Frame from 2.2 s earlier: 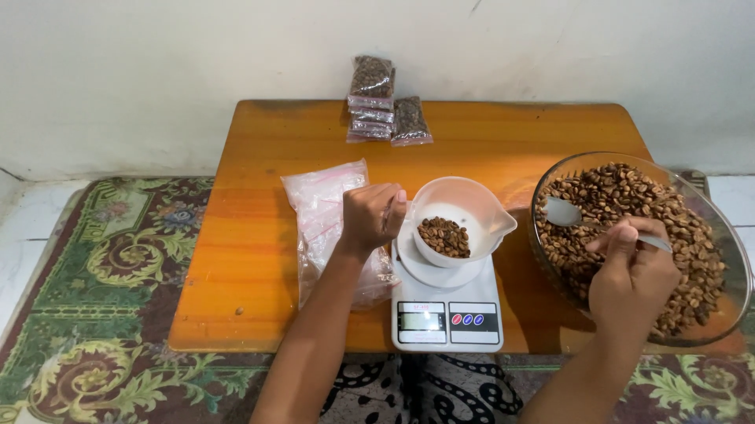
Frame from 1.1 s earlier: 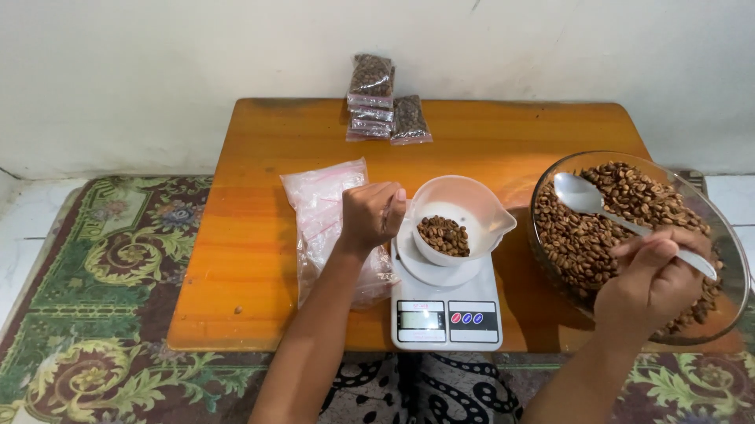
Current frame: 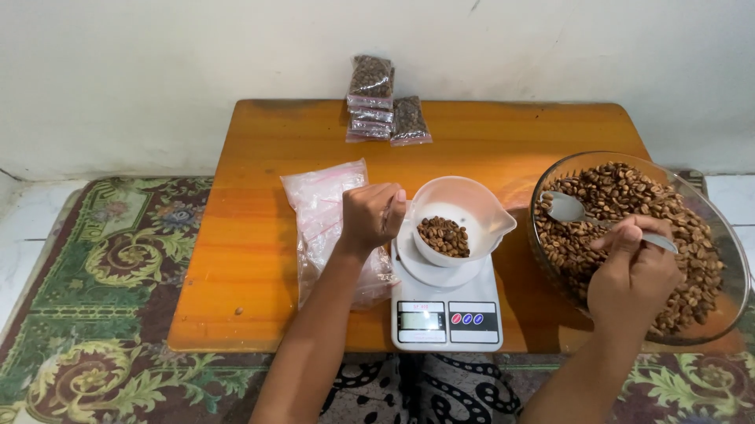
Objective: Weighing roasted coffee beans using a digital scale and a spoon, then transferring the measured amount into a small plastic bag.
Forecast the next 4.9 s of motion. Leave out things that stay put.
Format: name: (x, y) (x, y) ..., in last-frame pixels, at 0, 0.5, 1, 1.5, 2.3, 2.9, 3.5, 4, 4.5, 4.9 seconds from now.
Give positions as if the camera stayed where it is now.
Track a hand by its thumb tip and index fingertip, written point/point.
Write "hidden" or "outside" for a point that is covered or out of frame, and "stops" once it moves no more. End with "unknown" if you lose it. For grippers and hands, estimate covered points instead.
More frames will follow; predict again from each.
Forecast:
metal spoon: (599, 221) (601, 223) (612, 228) (612, 216) (598, 225) (610, 226) (597, 221) (599, 227) (611, 231) (593, 228)
right hand: (637, 218)/(619, 225) (643, 221)/(624, 230) (662, 228)/(629, 237) (653, 226)/(630, 230) (640, 222)/(619, 232) (659, 240)/(643, 243) (627, 218)/(614, 226) (639, 222)/(619, 234) (661, 228)/(639, 236) (639, 251)/(627, 250)

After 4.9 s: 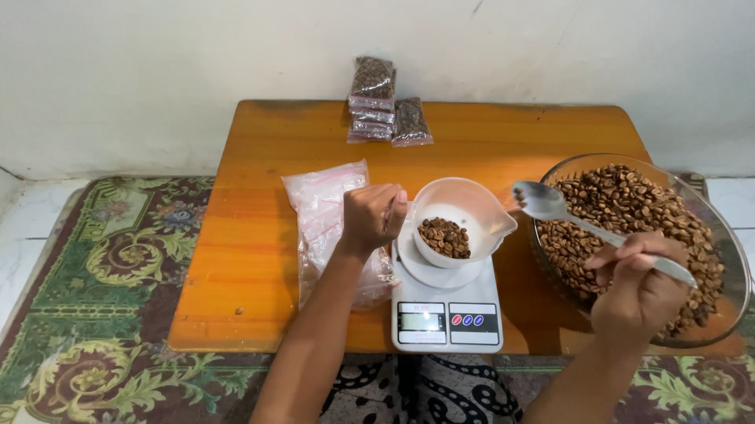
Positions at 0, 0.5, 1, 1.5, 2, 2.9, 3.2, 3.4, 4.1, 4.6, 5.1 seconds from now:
metal spoon: (593, 228) (612, 221) (609, 223) (613, 224) (603, 223) (593, 228) (606, 226) (607, 223) (603, 228) (622, 229) (598, 228)
right hand: (640, 251)/(628, 250) (635, 227)/(605, 240) (642, 219)/(624, 228) (652, 224)/(630, 231) (634, 223)/(615, 231) (635, 243)/(623, 248) (651, 236)/(634, 236) (645, 223)/(625, 233) (645, 222)/(624, 234) (677, 235)/(649, 238) (643, 248)/(631, 246)

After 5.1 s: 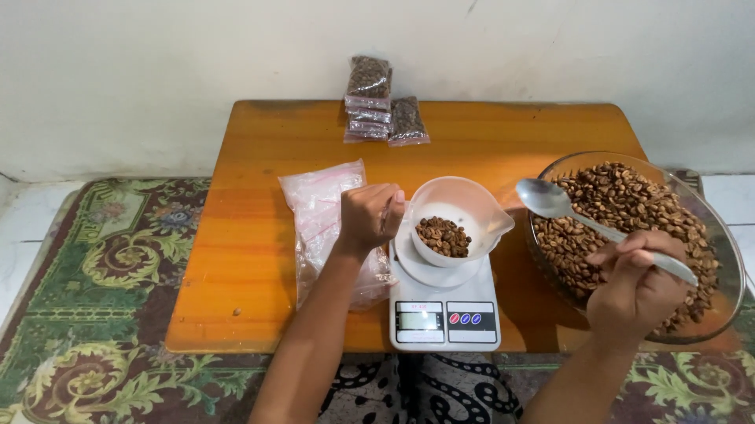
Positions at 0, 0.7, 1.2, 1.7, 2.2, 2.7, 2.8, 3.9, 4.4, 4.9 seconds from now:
metal spoon: (596, 226) (602, 225) (634, 228) (614, 224) (603, 223) (600, 229) (604, 231) (596, 224) (600, 227) (607, 230)
right hand: (641, 247)/(628, 244) (639, 218)/(621, 231) (685, 236)/(663, 236) (659, 240)/(644, 242) (641, 221)/(624, 225) (649, 224)/(624, 233) (652, 224)/(629, 233) (635, 219)/(615, 227) (646, 221)/(622, 230) (654, 226)/(629, 235)

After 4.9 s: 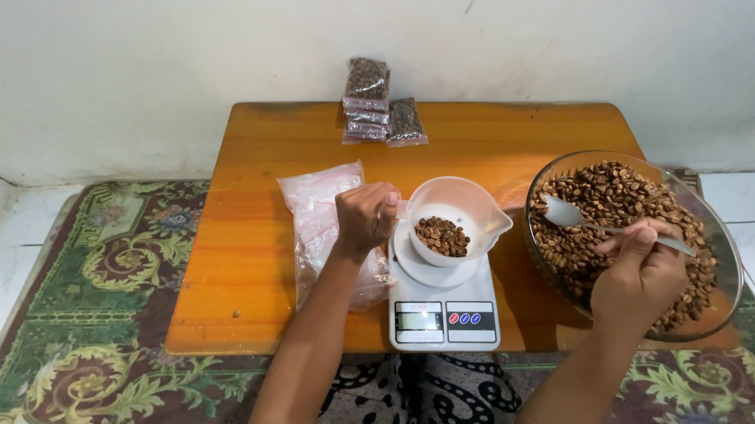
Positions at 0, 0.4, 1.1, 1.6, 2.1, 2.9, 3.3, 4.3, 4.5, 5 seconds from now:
metal spoon: (605, 228) (615, 226) (593, 217) (595, 223) (616, 228) (590, 218) (601, 224) (586, 221) (589, 223) (603, 228)
right hand: (651, 224)/(626, 233) (663, 237)/(644, 240) (617, 217)/(605, 224) (630, 218)/(607, 236) (674, 232)/(646, 235) (616, 218)/(600, 231) (646, 221)/(624, 228) (615, 219)/(602, 226) (623, 219)/(609, 228) (663, 223)/(637, 230)

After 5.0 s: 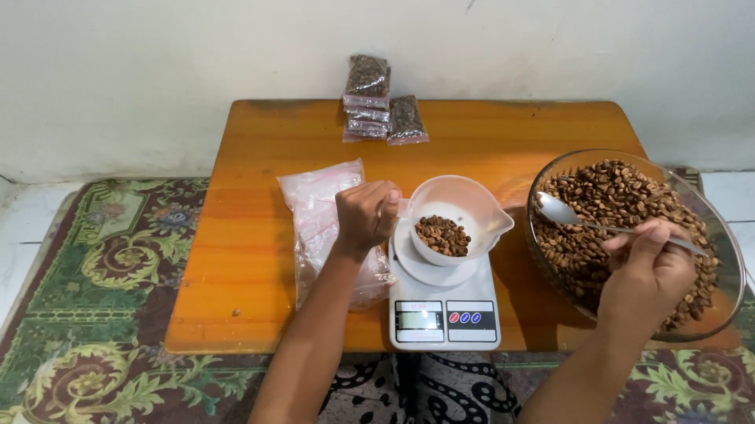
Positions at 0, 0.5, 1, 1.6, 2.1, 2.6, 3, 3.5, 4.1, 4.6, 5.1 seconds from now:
metal spoon: (605, 227) (603, 224) (605, 221) (603, 224) (614, 228) (610, 227) (614, 218) (596, 222) (618, 226) (604, 218) (591, 219)
right hand: (665, 222)/(638, 229) (649, 243)/(638, 243) (635, 216)/(624, 222) (642, 218)/(620, 229) (666, 226)/(636, 231) (664, 236)/(642, 239) (649, 218)/(631, 227) (629, 218)/(614, 228) (671, 238)/(647, 236) (635, 219)/(620, 223) (614, 219)/(596, 231)

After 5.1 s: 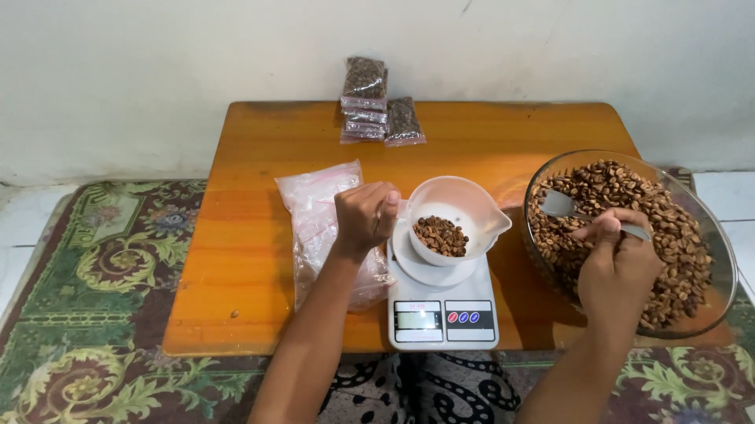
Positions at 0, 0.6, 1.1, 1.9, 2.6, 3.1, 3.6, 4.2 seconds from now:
metal spoon: (589, 217) (604, 219) (587, 233) (588, 218) (612, 222) (601, 216) (589, 218) (608, 222)
right hand: (611, 217)/(594, 229) (645, 216)/(624, 225) (634, 252)/(622, 248) (613, 216)/(601, 222) (658, 223)/(638, 227) (634, 216)/(621, 223) (613, 219)/(600, 224) (655, 222)/(636, 226)

